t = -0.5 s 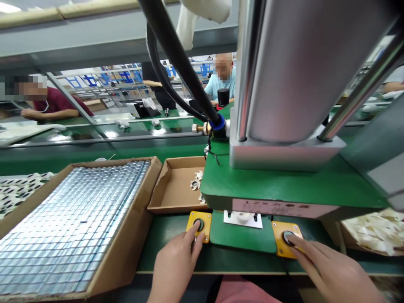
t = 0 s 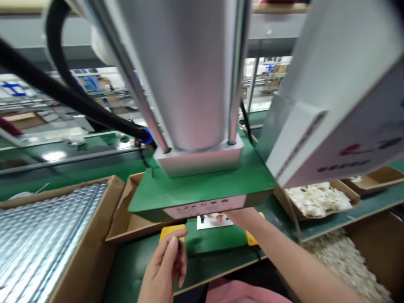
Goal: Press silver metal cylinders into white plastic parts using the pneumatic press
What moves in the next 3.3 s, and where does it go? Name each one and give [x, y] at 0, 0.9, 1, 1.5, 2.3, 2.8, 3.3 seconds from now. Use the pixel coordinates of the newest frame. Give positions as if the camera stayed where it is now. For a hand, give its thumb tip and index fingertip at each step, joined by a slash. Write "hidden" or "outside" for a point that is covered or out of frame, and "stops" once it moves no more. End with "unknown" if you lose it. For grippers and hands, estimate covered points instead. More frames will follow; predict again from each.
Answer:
left hand: [178, 239]/[184, 231] [213, 195]/[209, 205] [216, 198]/[212, 207] [198, 204]/[205, 211] unknown

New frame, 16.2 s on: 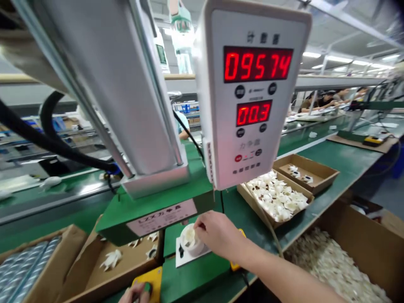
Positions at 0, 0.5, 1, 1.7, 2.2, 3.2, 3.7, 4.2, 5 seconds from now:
stack of silver metal cylinders: hidden hidden hidden outside [168, 297] [150, 295] [142, 294] outside hidden
white plastic finned part: [190, 236] [192, 236] [192, 236] [191, 240] [256, 230] hidden hidden hidden hidden
white plastic finned part: hidden hidden hidden hidden hidden hidden [221, 215] [192, 240] [193, 241]
right hand: [202, 228]/[197, 232] [223, 241]/[216, 234] [242, 255]/[237, 254] [175, 227]/[174, 224] [250, 221]/[243, 212] [281, 192]/[284, 192] [231, 216]/[228, 218] [199, 238]/[199, 242] [247, 258]/[242, 251]

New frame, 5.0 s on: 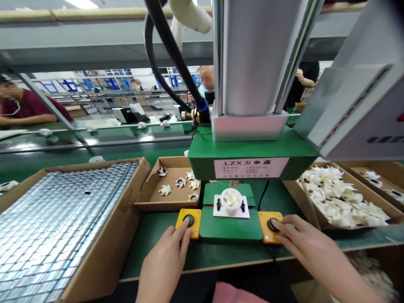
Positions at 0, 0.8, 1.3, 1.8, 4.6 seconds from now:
white plastic finned part: hidden hidden [214, 209] [169, 190] hidden
white plastic finned part: [231, 199] [235, 186] [201, 190] [156, 189] hidden
left hand: [186, 231]/[190, 223] [202, 211]/[210, 214] unknown
right hand: [282, 235]/[275, 227] [236, 191]/[236, 189] [195, 196]/[195, 184] [200, 184]/[199, 181] [235, 206]/[228, 194]

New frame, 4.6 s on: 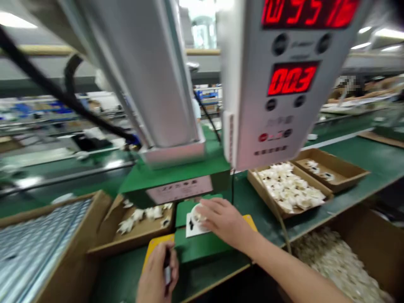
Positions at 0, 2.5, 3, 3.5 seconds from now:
right hand: [203, 224]/[196, 213] [285, 190]/[288, 189] [282, 181]/[283, 178] [208, 217]/[202, 209]

